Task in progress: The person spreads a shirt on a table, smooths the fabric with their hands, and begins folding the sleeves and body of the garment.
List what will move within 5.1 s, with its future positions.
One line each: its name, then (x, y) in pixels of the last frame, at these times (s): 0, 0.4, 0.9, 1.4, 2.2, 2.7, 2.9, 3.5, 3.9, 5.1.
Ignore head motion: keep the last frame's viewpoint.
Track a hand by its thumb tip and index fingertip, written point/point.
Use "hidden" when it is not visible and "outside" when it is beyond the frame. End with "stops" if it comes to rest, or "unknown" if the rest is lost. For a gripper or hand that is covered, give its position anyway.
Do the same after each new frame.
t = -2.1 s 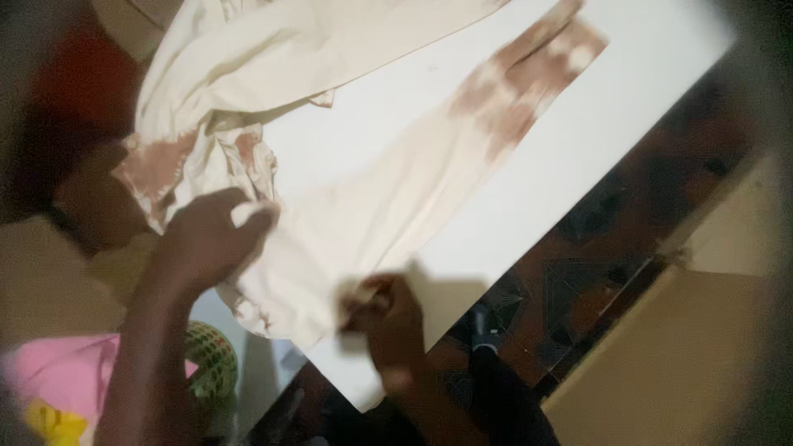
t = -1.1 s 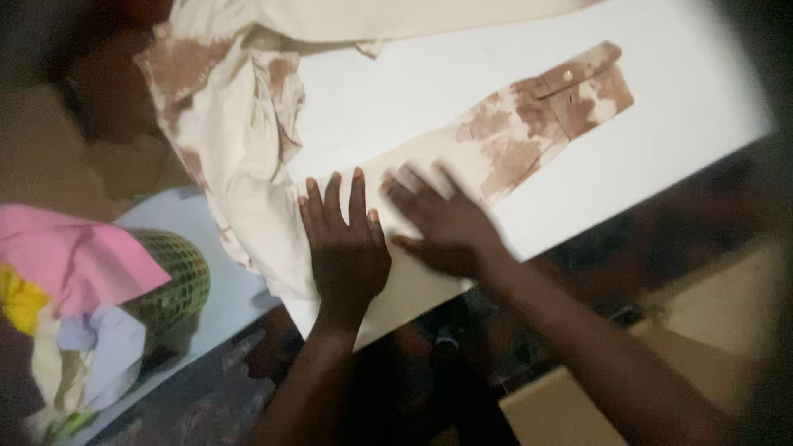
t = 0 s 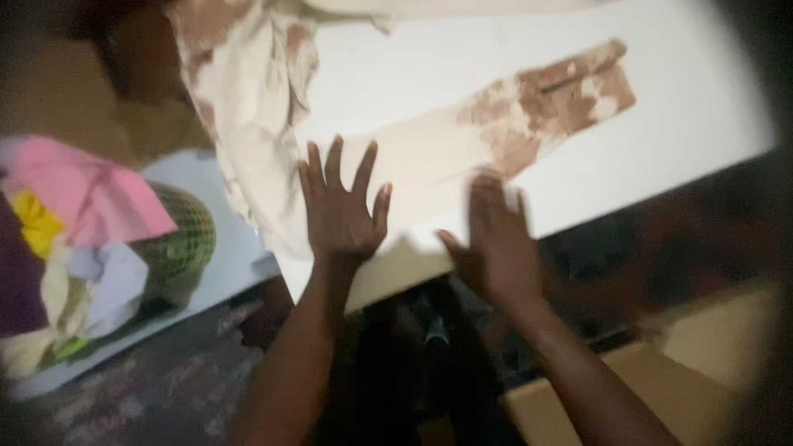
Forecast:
cream and brown tie-dye shirt: (297, 173) (304, 173) (331, 176) (337, 179) (349, 179) (343, 168) (340, 161) (361, 160) (406, 140) (410, 137)
left hand: (388, 185)/(372, 144) (386, 179)/(372, 144) (414, 121)/(405, 116) (456, 163)/(465, 138) (366, 200)/(336, 160) (352, 195)/(324, 157) (352, 193)/(319, 156) (360, 191)/(337, 150) (545, 120)/(531, 70) (535, 104)/(521, 69)
right hand: (434, 233)/(470, 179) (411, 243)/(430, 192) (410, 239)/(425, 192) (414, 255)/(431, 213) (437, 159)/(466, 107) (441, 150)/(466, 94) (440, 149)/(467, 96) (451, 150)/(476, 95) (595, 92)/(616, 34) (546, 103)/(548, 68)

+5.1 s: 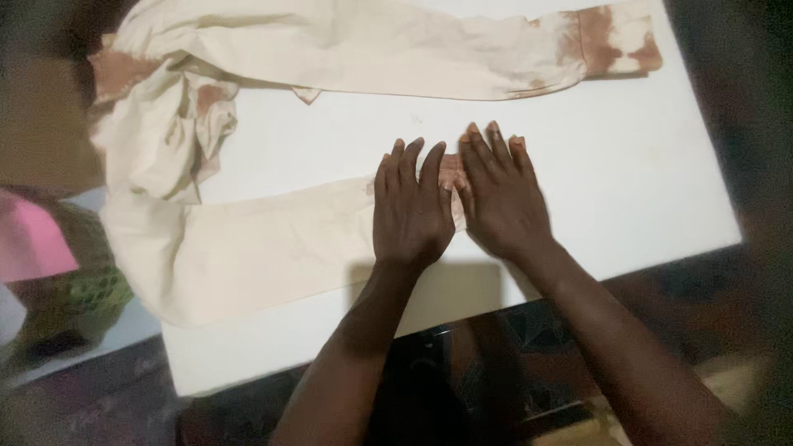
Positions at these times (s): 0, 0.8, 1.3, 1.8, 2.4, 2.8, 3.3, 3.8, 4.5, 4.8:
cream and brown tie-dye shirt: (310, 204) (285, 222) (267, 215) (275, 217) (325, 202) (344, 210) (336, 208) (342, 187) (332, 188) (327, 190)
left hand: (448, 183)/(435, 144) (263, 249)/(242, 206) (277, 263)/(235, 202) (277, 260)/(234, 199) (431, 202)/(433, 169) (495, 185)/(496, 165) (493, 180)/(487, 158) (363, 240)/(325, 191) (375, 227)/(354, 176) (371, 228)/(344, 176)
right hand: (461, 182)/(468, 144) (456, 175)/(474, 124) (323, 236)/(337, 170) (348, 240)/(363, 172) (532, 177)/(549, 159) (548, 166)/(561, 159) (530, 154)/(555, 147) (652, 146)/(691, 121) (414, 227)/(436, 161) (455, 198)/(496, 149)

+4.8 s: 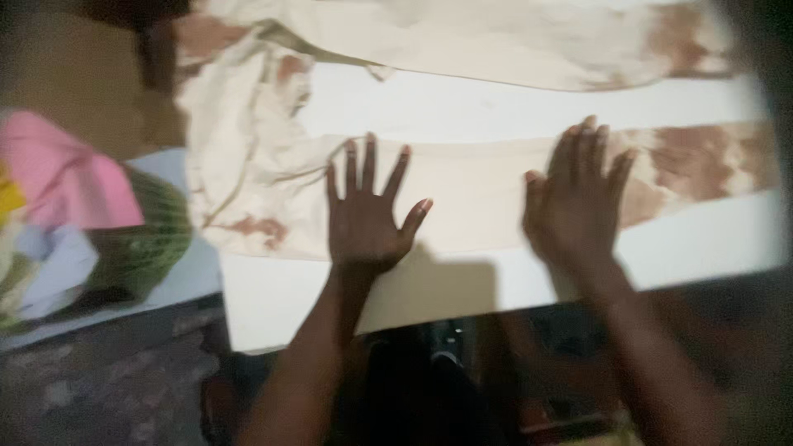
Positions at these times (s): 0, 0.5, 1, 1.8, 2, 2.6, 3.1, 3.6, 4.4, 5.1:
cream and brown tie-dye shirt: (384, 161) (381, 162) (381, 164) (372, 142) (365, 138) (360, 131) (360, 133) (359, 129) (367, 122) (412, 125)
left hand: (426, 201)/(402, 147) (422, 198)/(395, 145) (450, 216)/(428, 160) (344, 101)/(334, 98) (337, 93)/(321, 99) (317, 88)/(322, 70) (292, 152)/(314, 121) (303, 138)/(289, 131) (334, 155)/(341, 136) (435, 177)/(411, 130)
right hand: (514, 175)/(560, 127) (580, 159)/(617, 108) (640, 141)/(675, 148) (352, 254)/(345, 211) (311, 239)/(319, 229) (328, 209)/(324, 196) (408, 156)/(444, 97) (321, 200)/(344, 137) (369, 180)/(384, 126) (670, 167)/(688, 160)

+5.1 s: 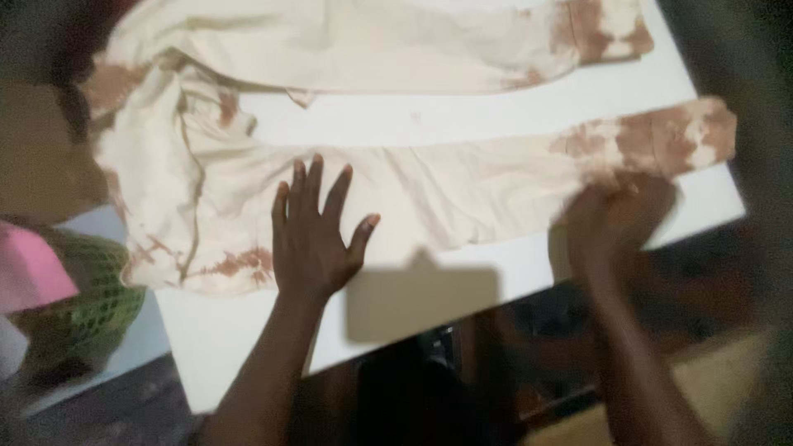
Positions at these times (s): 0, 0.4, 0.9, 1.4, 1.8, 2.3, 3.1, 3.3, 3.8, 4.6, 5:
cream and brown tie-dye shirt: (347, 161) (344, 173) (350, 173) (347, 166) (341, 165) (329, 171) (339, 171) (333, 169) (334, 175) (319, 170) (319, 170)
left hand: (375, 215)/(345, 168) (379, 219)/(351, 170) (385, 232)/(353, 168) (363, 215)/(348, 171) (356, 219)/(339, 170) (275, 154)/(266, 147) (295, 176)/(277, 124) (351, 218)/(326, 162) (335, 236)/(305, 180) (332, 247)/(295, 189) (282, 399)/(268, 341)
right hand: (607, 180)/(623, 172) (576, 133)/(605, 153) (469, 175)/(479, 136) (509, 165)/(549, 120) (399, 201)/(432, 137) (410, 201)/(453, 136) (410, 205)/(453, 140) (403, 208)/(446, 143) (514, 179)/(558, 118) (512, 192)/(548, 135) (529, 187)/(568, 131)

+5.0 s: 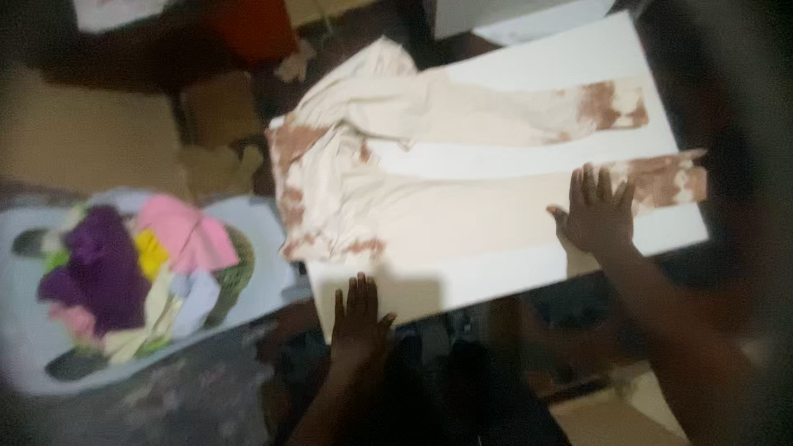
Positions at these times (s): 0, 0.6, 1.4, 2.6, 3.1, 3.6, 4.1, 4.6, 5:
cream and brown tie-dye shirt: (409, 186) (409, 186) (396, 192) (438, 194) (439, 186) (449, 179) (454, 180) (451, 177) (446, 156)
left hand: (393, 331)/(385, 295) (293, 249)/(269, 263) (308, 213)/(290, 223) (459, 312)/(443, 308) (420, 297)/(413, 292) (372, 211)/(387, 193) (441, 255)/(456, 284) (387, 254)/(392, 247) (472, 220)/(478, 196)
right hand: (554, 207)/(581, 173) (485, 302)/(497, 262) (501, 301)/(496, 273) (519, 268)/(516, 264) (551, 239)/(549, 232) (581, 181)/(557, 177) (580, 196)/(528, 180) (584, 210)/(568, 212) (497, 237)/(491, 200)

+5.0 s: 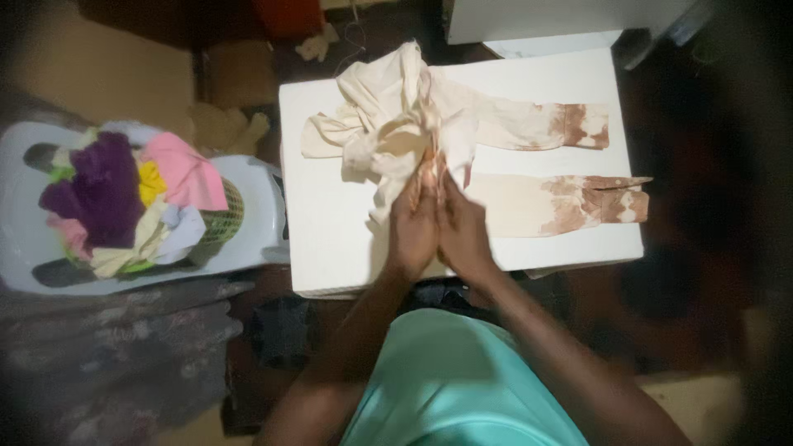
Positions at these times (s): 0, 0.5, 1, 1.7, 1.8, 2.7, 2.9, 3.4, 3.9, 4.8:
cream and brown tie-dye shirt: (428, 136) (429, 129) (428, 135) (420, 136) (417, 137) (448, 108) (393, 114) (389, 114) (455, 175) (426, 172)
left hand: (424, 178)/(436, 163) (401, 194)/(421, 173) (407, 202)/(411, 172) (395, 201)/(409, 196) (394, 200)/(411, 199) (463, 222)/(433, 187) (473, 217)/(446, 184) (437, 192)/(417, 173) (352, 153)/(336, 123) (275, 172)/(277, 155)
right hand: (448, 200)/(449, 170) (431, 201)/(433, 174) (424, 214)/(424, 182) (402, 254)/(403, 196) (402, 260)/(407, 195) (522, 46)/(509, 42) (433, 69)/(421, 58) (416, 65)/(398, 57) (402, 125)/(390, 119) (500, 154)/(498, 149)

